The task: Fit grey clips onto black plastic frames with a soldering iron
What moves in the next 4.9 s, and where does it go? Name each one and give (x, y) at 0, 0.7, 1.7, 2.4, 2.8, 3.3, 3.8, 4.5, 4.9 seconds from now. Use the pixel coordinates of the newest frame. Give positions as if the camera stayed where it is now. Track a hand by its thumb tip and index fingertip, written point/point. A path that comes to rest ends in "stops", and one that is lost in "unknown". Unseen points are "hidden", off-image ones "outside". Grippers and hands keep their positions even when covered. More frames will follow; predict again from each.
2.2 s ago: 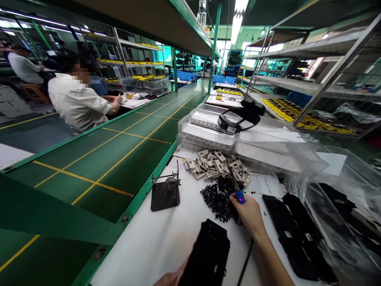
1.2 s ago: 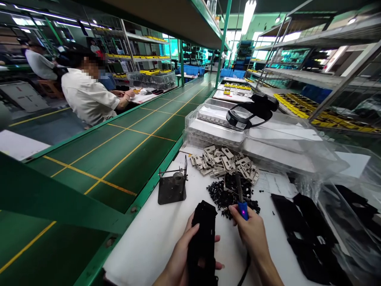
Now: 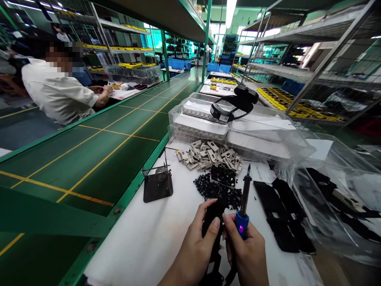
black plastic frame: (213, 242) (211, 250) (211, 250) (208, 253) (212, 256) (214, 256) stops
blue-handled soldering iron: (242, 218) (238, 227) (244, 220) (240, 220) (236, 226) (239, 226) (237, 230) (234, 230) (234, 226)
left hand: (217, 216)/(215, 202) (221, 240)/(224, 225) (219, 221)/(217, 211) (214, 222)/(218, 219) (217, 227)/(221, 221) (220, 228)/(223, 223) (220, 228)/(224, 225) (216, 226)/(217, 235) (215, 223)/(214, 237)
right hand: (225, 215)/(224, 224) (221, 235)/(219, 241) (224, 217)/(225, 217) (221, 218)/(221, 219) (220, 222)/(219, 224) (224, 221)/(221, 224) (226, 225)/(220, 224) (227, 227)/(220, 226) (226, 223)/(225, 228)

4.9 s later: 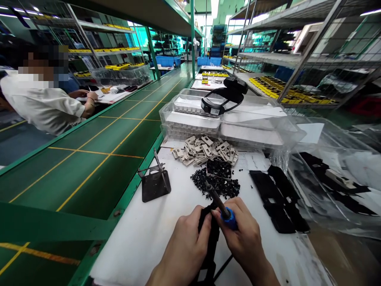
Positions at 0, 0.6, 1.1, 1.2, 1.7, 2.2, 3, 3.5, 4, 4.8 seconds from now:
black plastic frame: (211, 246) (213, 244) (214, 243) (214, 243) (217, 242) (164, 234) (159, 246) (166, 247) (164, 250) (164, 251)
blue-handled soldering iron: (227, 215) (241, 201) (244, 205) (243, 204) (241, 206) (237, 213) (229, 214) (233, 213) (235, 215) (235, 216)
left hand: (210, 214)/(209, 227) (215, 213)/(218, 223) (212, 211)/(223, 223) (212, 210)/(222, 221) (216, 211)/(220, 228) (174, 224)/(177, 233) (179, 249)/(165, 273) (186, 252)/(170, 274) (181, 255)/(170, 276) (185, 254)/(170, 277)
right hand: (220, 213)/(219, 217) (221, 206)/(228, 208) (221, 206)/(237, 218) (221, 205)/(237, 217) (224, 205)/(231, 217) (236, 221)/(241, 227) (228, 222)/(238, 223) (233, 223)/(244, 224) stops

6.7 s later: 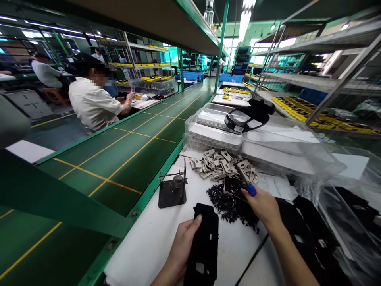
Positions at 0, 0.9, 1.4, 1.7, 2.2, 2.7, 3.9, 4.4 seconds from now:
black plastic frame: (204, 246) (206, 253) (209, 252) (213, 257) (225, 261) (220, 261) (211, 255) (213, 262)
blue-handled soldering iron: (250, 188) (240, 183) (265, 186) (266, 211) (256, 222) (248, 222) (233, 215) (232, 219)
left hand: (203, 215)/(205, 232) (205, 224)/(200, 211) (209, 218)/(209, 223) (214, 221)/(214, 229) (221, 229)/(227, 224) (216, 226)/(220, 222) (205, 221)/(213, 216) (208, 225)/(212, 222)
right hand: (244, 190)/(246, 193) (236, 186)/(240, 189) (250, 184)/(251, 189) (249, 210)/(248, 215) (233, 224)/(231, 230) (230, 226)/(224, 220) (215, 215)/(217, 219) (214, 218)/(220, 227)

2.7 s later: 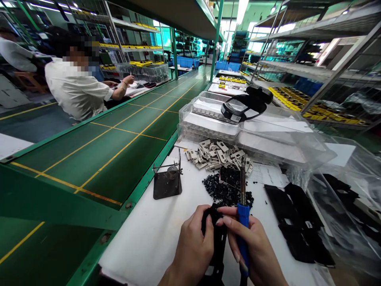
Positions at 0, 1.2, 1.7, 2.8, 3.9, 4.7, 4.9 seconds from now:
black plastic frame: (215, 248) (206, 243) (208, 250) (225, 260) (222, 252) (183, 247) (186, 248)
blue-handled soldering iron: (243, 211) (228, 204) (227, 208) (247, 211) (247, 223) (248, 219) (244, 216)
left hand: (211, 215)/(216, 211) (200, 211)/(208, 205) (204, 215)/(207, 211) (221, 225)/(226, 223) (219, 214)/(228, 226) (199, 250)/(192, 263) (197, 256)/(192, 266)
right hand: (226, 215)/(219, 209) (210, 205)/(213, 208) (210, 208)/(216, 216) (226, 216)/(234, 221) (231, 218)/(232, 228) (248, 227)/(257, 229) (245, 224)/(255, 226)

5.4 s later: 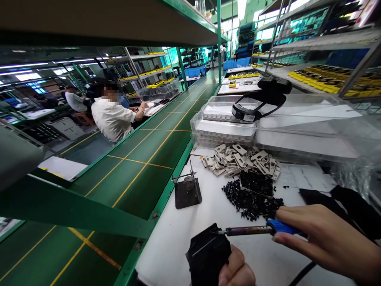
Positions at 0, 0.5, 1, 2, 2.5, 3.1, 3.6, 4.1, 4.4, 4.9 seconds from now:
black plastic frame: (208, 261) (210, 264) (210, 265) (208, 263) (204, 248) (222, 239) (238, 230) (242, 244) (245, 245) (242, 248)
blue-handled soldering iron: (272, 227) (274, 229) (276, 226) (273, 224) (261, 174) (239, 157) (276, 217) (279, 236) (281, 226) (287, 242)
grey clip: hidden hidden hidden hidden hidden hidden (247, 207) (250, 228) (260, 232) (255, 224)
left hand: (226, 273)/outside (224, 276)/outside (235, 282)/outside (224, 271)/(220, 284) (193, 213)/(198, 223) unknown
right hand: (272, 236)/(290, 240) (274, 238)/(294, 241) (278, 237)/(299, 239) (274, 233)/(295, 234) (248, 176)/(257, 183) (237, 160)/(243, 162) (253, 215)/(254, 211) (262, 239)/(259, 234) (257, 232)/(262, 227) (267, 235)/(271, 233)

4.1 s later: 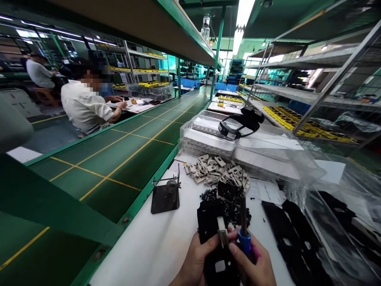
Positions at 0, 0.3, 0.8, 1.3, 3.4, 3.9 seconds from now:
black plastic frame: (214, 246) (216, 247) (213, 250) (211, 257) (217, 261) (228, 254)
blue-handled soldering iron: (244, 238) (246, 229) (249, 243) (226, 237) hidden hidden
grey clip: (222, 231) (230, 234) (227, 227) (213, 226) hidden hidden
left hand: (222, 233)/(227, 228) (226, 236)/(228, 227) (199, 223)/(211, 216) (199, 223)/(212, 215) (220, 231)/(224, 221) (231, 240)/(233, 237)
right hand: (231, 240)/(228, 237) (228, 234)/(232, 231) (235, 236)/(238, 237) (216, 239)/(224, 255) unknown

